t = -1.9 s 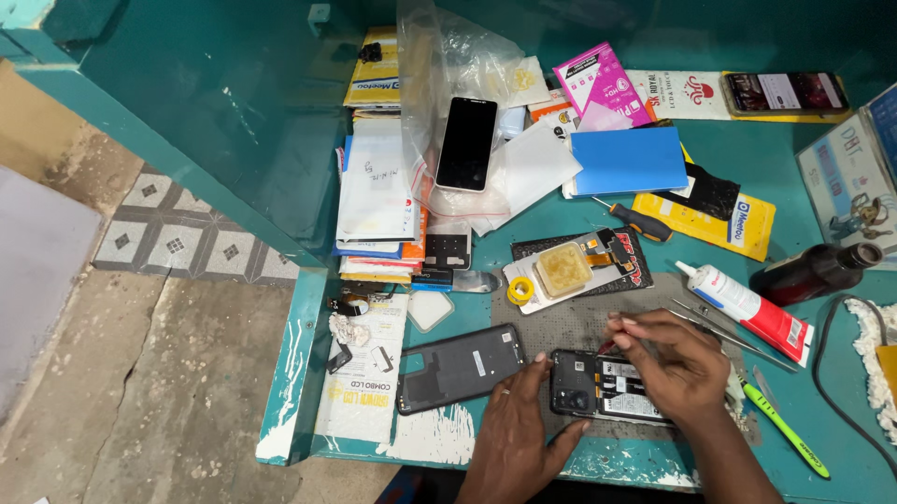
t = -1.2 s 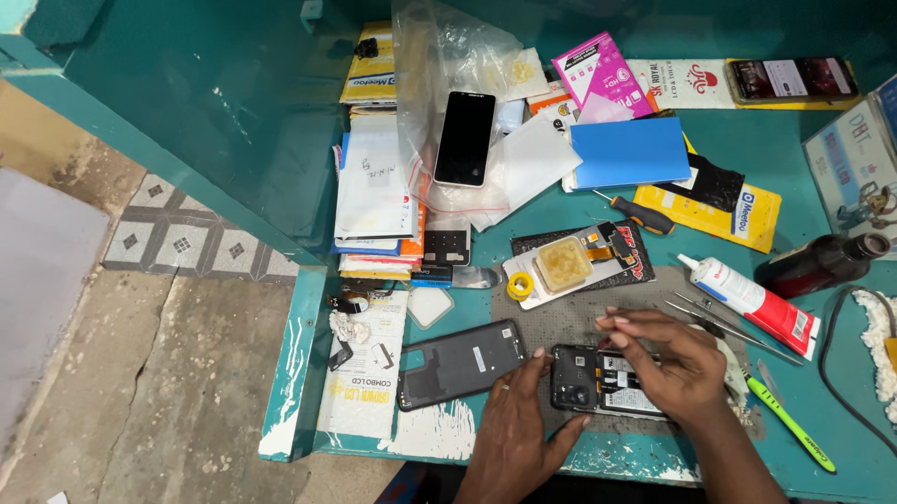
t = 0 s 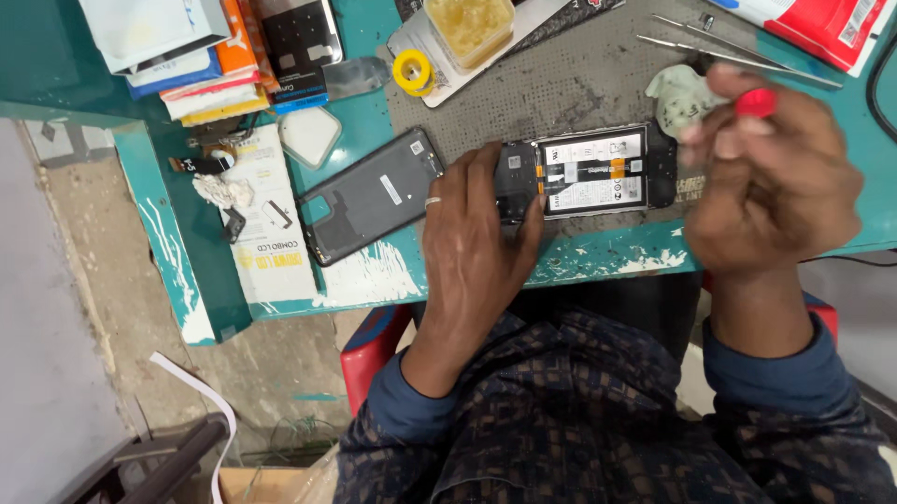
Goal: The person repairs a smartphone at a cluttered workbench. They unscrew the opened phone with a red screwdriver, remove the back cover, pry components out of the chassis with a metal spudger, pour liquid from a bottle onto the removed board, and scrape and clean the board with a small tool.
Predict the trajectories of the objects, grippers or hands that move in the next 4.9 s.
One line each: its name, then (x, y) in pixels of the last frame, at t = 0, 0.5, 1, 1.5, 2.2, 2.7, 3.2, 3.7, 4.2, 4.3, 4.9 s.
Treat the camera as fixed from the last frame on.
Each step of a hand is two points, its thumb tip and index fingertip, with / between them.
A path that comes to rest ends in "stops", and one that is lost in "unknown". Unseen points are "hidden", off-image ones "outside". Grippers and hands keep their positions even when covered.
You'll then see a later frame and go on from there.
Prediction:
red screwdriver: (743, 109) (644, 140) (644, 142) (648, 144) (609, 165) (563, 169) (656, 137) (622, 159) stops
opened smartphone with exposed battery: (583, 174) (610, 173) (606, 176) (609, 178) (585, 183) (579, 184) (570, 184) (571, 185) (577, 183) stops
black plastic motherboard cover: (516, 175) (533, 167) (533, 171) (534, 175) (505, 179) (455, 183) (373, 191) stops
left hand: (535, 201)/(493, 144) (566, 162)/(520, 86) (577, 167)/(554, 160) (561, 165)/(547, 130) (520, 171)/(501, 124) (433, 180)/(417, 137) (337, 188)/(302, 150) (534, 164)/(526, 151) (541, 163)/(533, 154) (538, 159)/(530, 154) (540, 155)/(531, 154)
right hand: (726, 120)/(744, 112) (638, 152)/(624, 139) (645, 159)/(626, 141) (644, 160)/(626, 142) (589, 184)/(585, 167) (547, 187)/(550, 180) (635, 154)/(629, 160) (608, 176)/(606, 173) stops

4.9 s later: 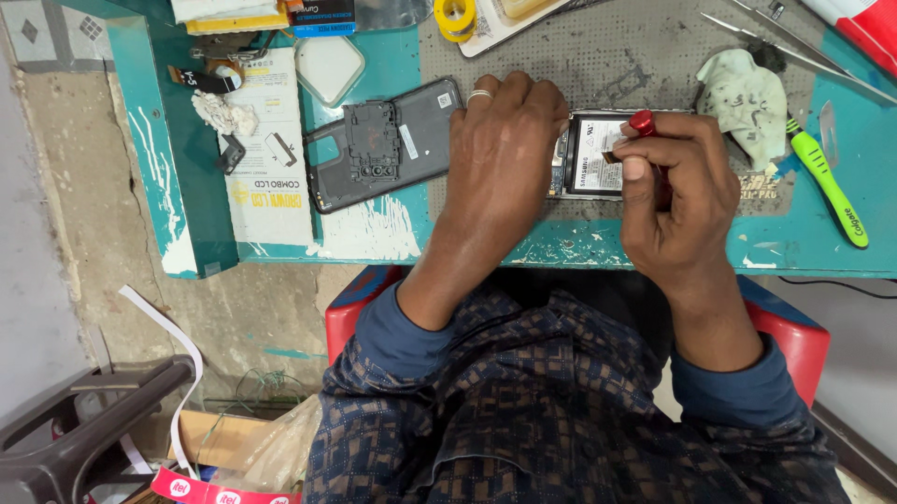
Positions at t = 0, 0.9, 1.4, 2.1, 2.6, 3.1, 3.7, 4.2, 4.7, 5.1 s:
red screwdriver: (646, 133) (684, 133) (737, 131) (780, 187) (859, 195) (658, 103) (607, 54) (585, 75) (631, 92) (672, 45)
opened smartphone with exposed battery: (596, 155) (608, 155) (610, 157) (615, 163) (633, 165) (577, 187) (543, 184) (543, 184) (539, 184) (546, 179)
dark grey phone back cover: (387, 144) (387, 144) (387, 144) (387, 144) (387, 144) (387, 144) (373, 147) (384, 118) stops
small black SIM tray: (622, 83) (622, 83) (622, 83) (622, 83) (622, 83) (622, 83) (577, 86) (527, 96) hidden hidden
left hand: (561, 121)/(551, 118) (589, 185)/(578, 134) (587, 265)/(570, 250) (641, 244)/(595, 149) (650, 220)/(662, 82) (588, 242)/(571, 124) (413, 206)/(401, 174) (421, 166)/(430, 136) (486, 220)/(469, 147) (528, 246)/(535, 134)
right hand: (627, 154)/(629, 148) (668, 152)/(663, 146) (719, 163)/(708, 154) (841, 291)/(759, 177) (865, 243)/(885, 162) (628, 133)/(631, 106) (584, 110)/(600, 77) (544, 117)/(558, 98) (607, 107)/(588, 75) (672, 98)/(650, 55)

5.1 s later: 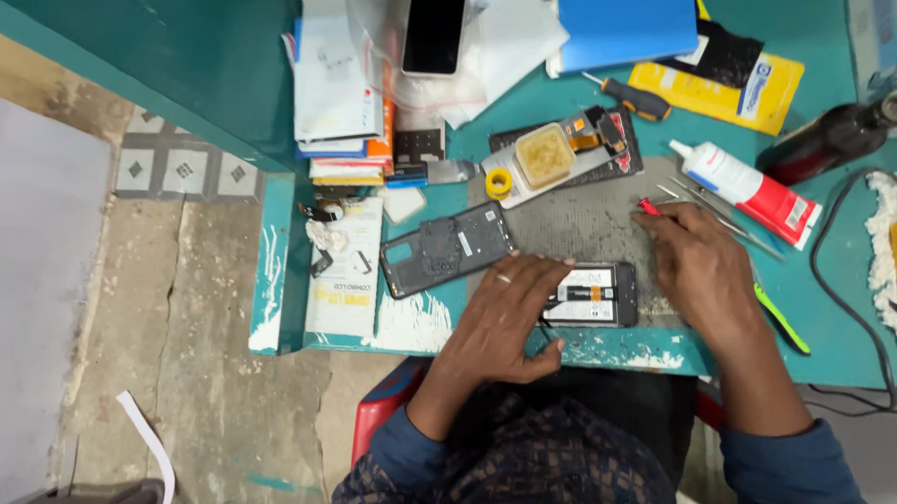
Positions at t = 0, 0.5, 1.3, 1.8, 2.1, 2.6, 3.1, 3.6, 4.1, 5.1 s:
red screwdriver: (653, 211) (703, 217) (723, 247) (689, 246) (683, 259) (656, 249) (650, 249) (647, 248) (649, 248) (642, 255)
opened smartphone with exposed battery: (572, 294) (573, 293) (566, 279) stops
left hand: (564, 341)/(569, 257) (574, 326)/(563, 258) (569, 305)/(548, 241) (569, 307)/(567, 258) (569, 309)/(567, 262) (568, 308)/(566, 261) (569, 308)/(566, 260) (567, 306)/(565, 257) (567, 307)/(561, 259) (563, 308)/(556, 262)
right hand: (658, 244)/(639, 216) (690, 222)/(685, 198) (710, 261)/(794, 239) (676, 257)/(739, 236) (670, 265)/(735, 252) (645, 255)/(676, 237) (625, 257)/(654, 251) (617, 255)/(655, 248) (632, 246)/(675, 246) (634, 250)/(672, 252)

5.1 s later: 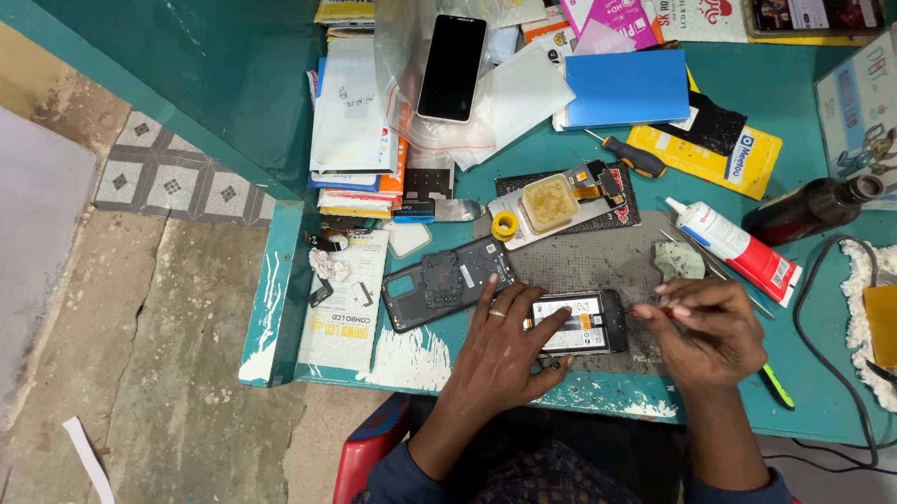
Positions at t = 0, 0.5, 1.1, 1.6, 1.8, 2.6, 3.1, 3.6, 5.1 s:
red screwdriver: (652, 311) (655, 311) (649, 300) (645, 298) (657, 312) (658, 303) (664, 298) (692, 338) (646, 318)
left hand: (569, 360)/(563, 312) (568, 355)/(540, 282) (566, 357)/(560, 305) (567, 358)/(560, 315) (568, 358)/(561, 316) (568, 352)/(563, 311) (566, 366)/(562, 321) stops
right hand: (643, 305)/(682, 310) (641, 302)/(680, 305) (656, 301)/(677, 297) (652, 299)/(669, 293) (643, 304)/(684, 307) (650, 293)/(689, 291) (662, 308)/(695, 284) (682, 343)/(741, 338) (636, 318)/(659, 309)

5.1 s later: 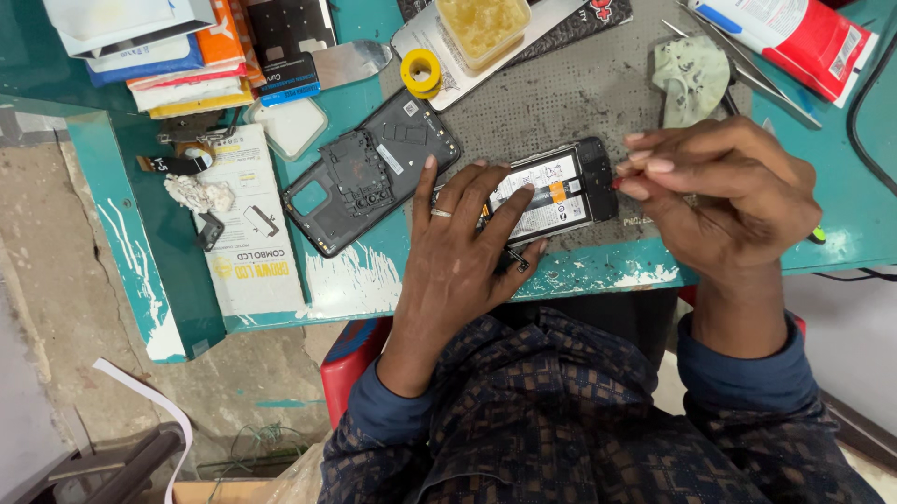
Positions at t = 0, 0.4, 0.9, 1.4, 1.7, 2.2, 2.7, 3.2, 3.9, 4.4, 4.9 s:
red screwdriver: (631, 179) (639, 181) (646, 174) (658, 177) (662, 172) (658, 172) (654, 192) (645, 169) (635, 170) (634, 166) (639, 162)
left hand: (542, 242)/(527, 190) (543, 240)/(526, 188) (544, 245)/(527, 190) (544, 246)/(527, 191) (545, 244)/(528, 190) (546, 245)/(529, 191) (546, 241)/(531, 186) (539, 235)/(525, 181) (534, 231)/(519, 180) (529, 237)/(516, 186) (525, 231)/(512, 184)
right hand: (618, 179)/(650, 165) (626, 182)/(665, 171) (639, 169)/(662, 161) (669, 174)/(701, 160) (668, 171)/(698, 157) (662, 177)/(691, 161) (633, 201)/(689, 181) (645, 166)/(686, 158) (638, 164)/(676, 153) (648, 163)/(681, 149) (656, 148)/(683, 145)

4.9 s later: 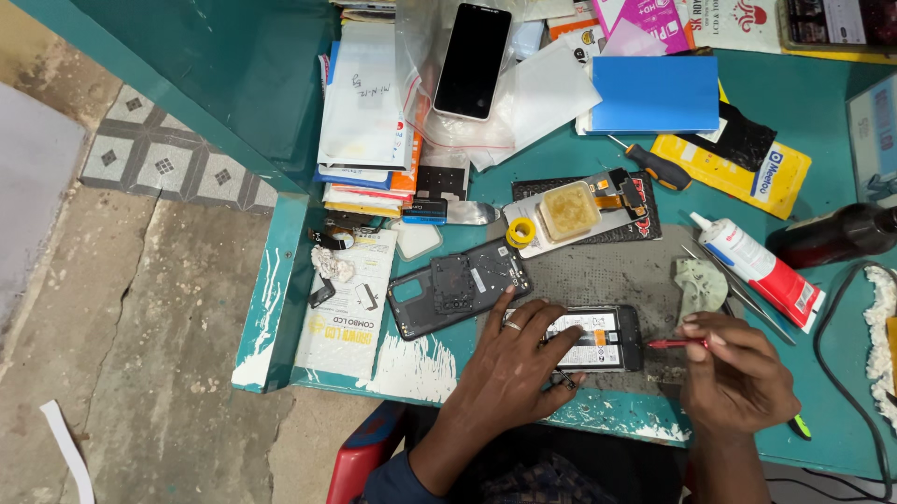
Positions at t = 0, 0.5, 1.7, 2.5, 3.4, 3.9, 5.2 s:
red screwdriver: (678, 343) (675, 343) (674, 347) (680, 352) (679, 336) (686, 351) (667, 358)
right hand: (692, 335)/(714, 338) (684, 340)/(713, 341) (682, 340)/(712, 338) (682, 344)/(721, 343) (694, 332)/(710, 325) (681, 341)/(718, 335) (647, 369)/(660, 339)

